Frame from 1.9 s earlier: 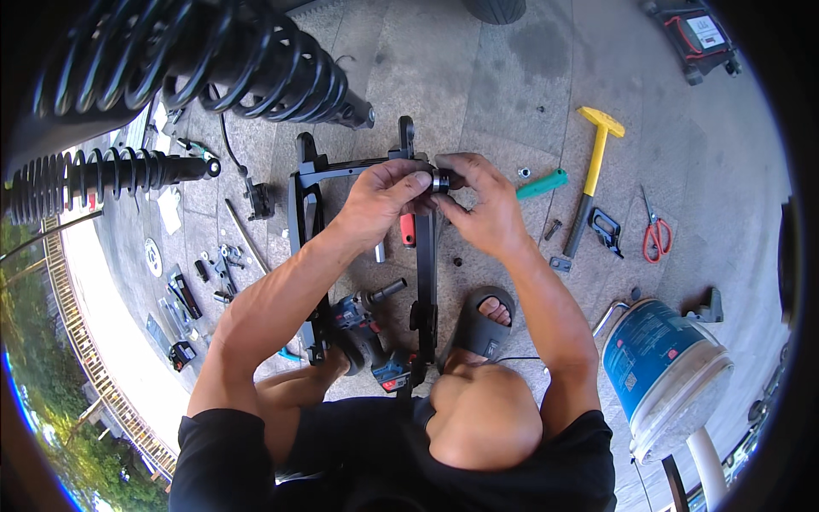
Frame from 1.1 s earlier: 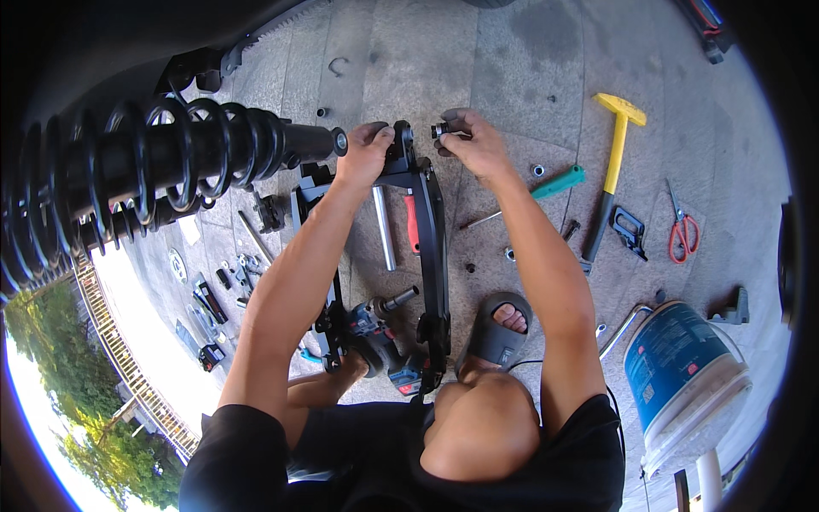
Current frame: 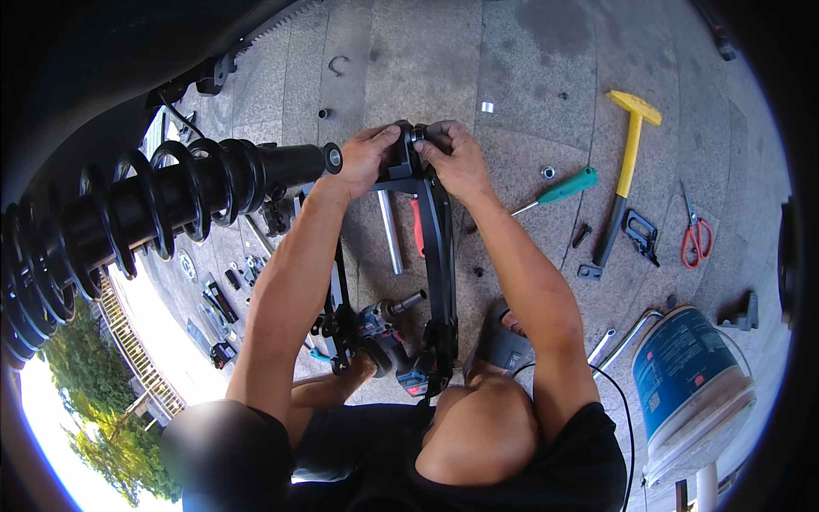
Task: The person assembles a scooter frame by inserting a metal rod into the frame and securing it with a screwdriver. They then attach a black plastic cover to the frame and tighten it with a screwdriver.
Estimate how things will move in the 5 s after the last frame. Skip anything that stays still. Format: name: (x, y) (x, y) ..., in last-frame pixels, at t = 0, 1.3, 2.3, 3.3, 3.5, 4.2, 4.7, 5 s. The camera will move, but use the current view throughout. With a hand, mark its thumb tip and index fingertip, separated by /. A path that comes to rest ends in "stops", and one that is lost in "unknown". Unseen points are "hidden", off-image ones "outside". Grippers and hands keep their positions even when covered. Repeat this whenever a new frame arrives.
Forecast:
left hand: (397, 127)/(408, 129) (402, 137)/(409, 133) (426, 136)/(399, 129) (426, 162)/(375, 123) (425, 165)/(375, 129) (417, 156)/(371, 122) (422, 157)/(397, 136) (418, 153)/(393, 135)
right hand: (420, 144)/(429, 134) (415, 156)/(424, 138) (432, 124)/(423, 125) (411, 72)/(401, 114) (400, 72)/(392, 113) (408, 75)/(397, 103) (428, 54)/(402, 70) (412, 65)/(391, 79)

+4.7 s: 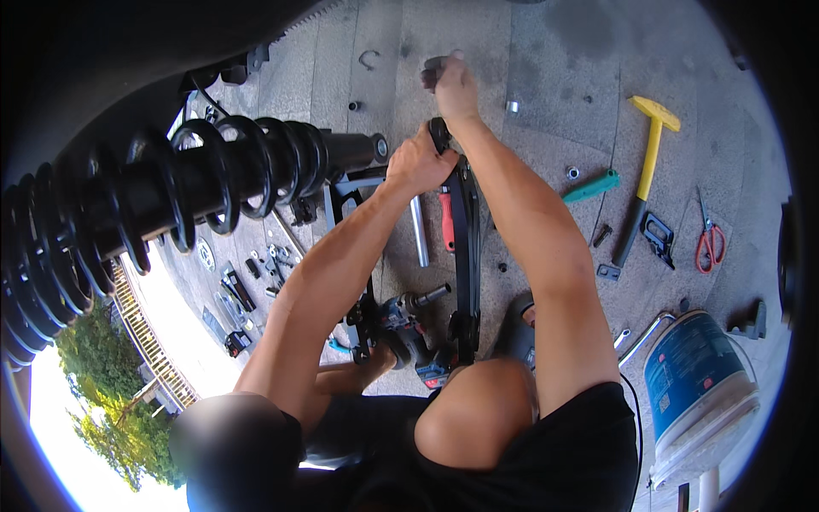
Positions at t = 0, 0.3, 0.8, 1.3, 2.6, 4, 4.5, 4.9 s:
black metal swingarm frame: (466, 237) (462, 238) (466, 253) (456, 258) (456, 258) (458, 242) stops
silver metal spacer tube: (420, 230) (420, 230) (420, 230) (418, 224) (380, 135) stops
left hand: (452, 153)/(426, 132) (447, 149)/(422, 130) (450, 128)/(427, 119) (426, 223)/(402, 212) (397, 125)/(407, 116) (374, 114)/(384, 114) (377, 118)/(388, 115) (372, 121)/(384, 118)
right hand: (458, 53)/(432, 67) (443, 63)/(421, 76) (577, 214)/(579, 212) (535, 224)/(539, 215) (526, 220)/(529, 212) (440, 119)/(445, 99) stops

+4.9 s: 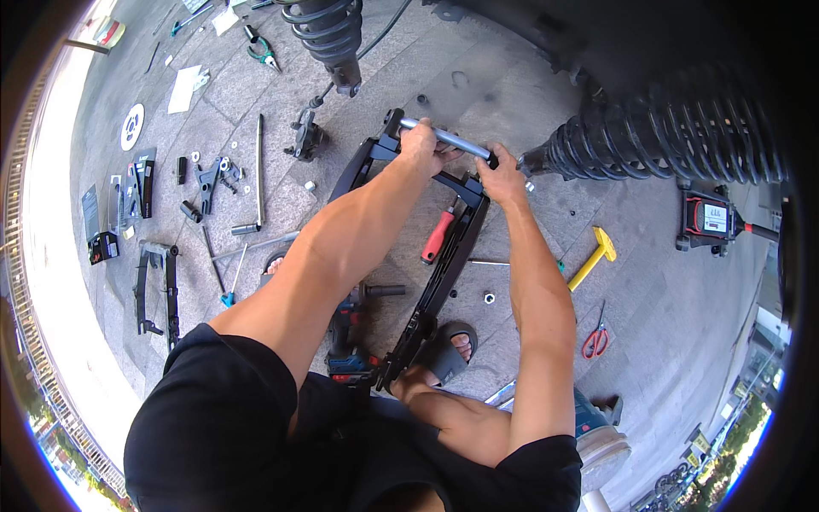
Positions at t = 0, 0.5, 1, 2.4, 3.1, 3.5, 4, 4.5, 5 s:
silver metal spacer tube: (447, 137) (447, 135) (443, 122) (403, 167) (373, 216) (380, 222) (380, 222) (400, 188) (442, 139)
green-handled screwdriver: (496, 262) (496, 262) (496, 262) (550, 255) (445, 114) (438, 116) (429, 104) (511, 267) (514, 323)
left hand: (428, 121)/(434, 126) (432, 119)/(434, 121) (433, 104)/(431, 103) (410, 143)/(406, 150) (377, 193)/(375, 198) (383, 203)/(375, 199) (384, 205)/(374, 201) (393, 156)/(398, 165) (429, 118)/(438, 128)
right hand: (477, 159)/(487, 147) (476, 159)/(490, 151) (475, 164)/(492, 167) (549, 276)/(558, 251) (464, 136)/(466, 113) (468, 141)/(465, 116) (466, 126)/(467, 98) (515, 291)/(528, 275) (519, 303)/(534, 286)

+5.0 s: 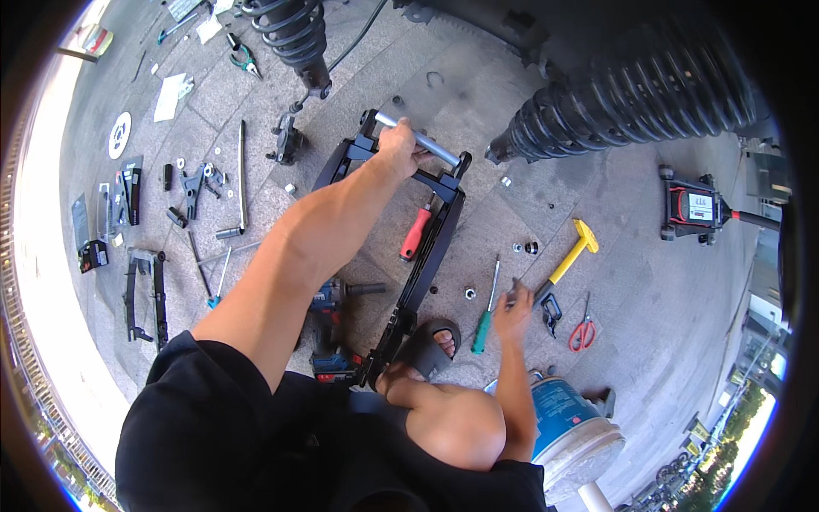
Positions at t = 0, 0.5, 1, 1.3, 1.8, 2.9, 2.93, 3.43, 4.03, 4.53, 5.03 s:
black and silver bushing: (531, 247) (536, 253) (477, 172) (465, 165) (467, 166) hidden hidden hidden hidden hidden hidden
left hand: (405, 119)/(414, 128) (401, 122)/(409, 128) (397, 121)/(408, 126) (396, 119)/(407, 130) (400, 123)/(409, 127) (409, 127)/(418, 133) (409, 127)/(418, 134) (417, 131)/(415, 133) (414, 132)/(413, 137) (416, 131)/(417, 134) (369, 130)/(356, 117)
right hand: (502, 298)/(516, 281) (530, 257)/(538, 243) (470, 179)/(478, 165) (461, 172)/(466, 159) (462, 168)/(465, 158) (454, 166)/(468, 181) (454, 166)/(469, 181) (459, 169)/(473, 180) (458, 167)/(477, 177) (439, 157)/(449, 144) (437, 158)/(441, 149)

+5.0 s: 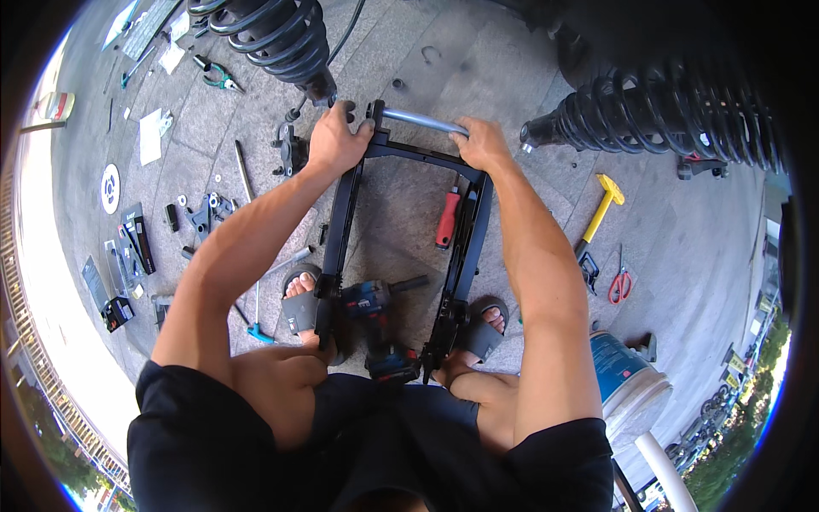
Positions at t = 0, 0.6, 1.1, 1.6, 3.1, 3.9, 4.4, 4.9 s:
left hand: (376, 122)/(358, 110) (388, 121)/(363, 119) (383, 121)/(364, 121) (388, 114)/(387, 109) (394, 101)/(396, 108) (401, 117)/(384, 112) (394, 123)/(380, 114) (393, 123)/(377, 115)

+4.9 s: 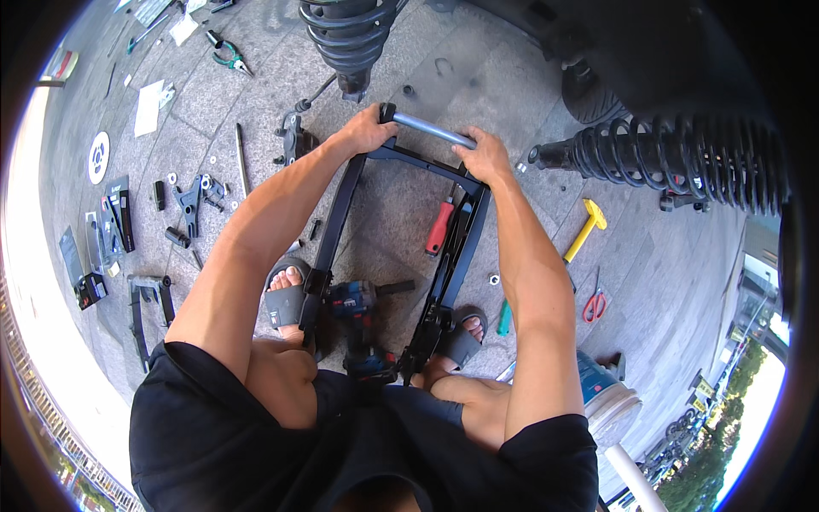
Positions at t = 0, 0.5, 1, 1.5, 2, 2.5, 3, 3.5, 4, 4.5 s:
left hand: (398, 127)/(382, 117) (396, 127)/(379, 118) (395, 127)/(380, 109) (395, 125)/(380, 117) (394, 124)/(373, 113) (395, 126)/(406, 110) (392, 122)/(400, 112) (395, 125)/(401, 112) (395, 127)/(405, 113) (398, 128)/(394, 101)
right hand: (455, 147)/(461, 134) (455, 146)/(460, 134) (455, 145)/(461, 131) (457, 143)/(465, 129) (461, 140)/(470, 127) (456, 145)/(462, 130) (466, 154)/(469, 138) (470, 155)/(476, 143) stops

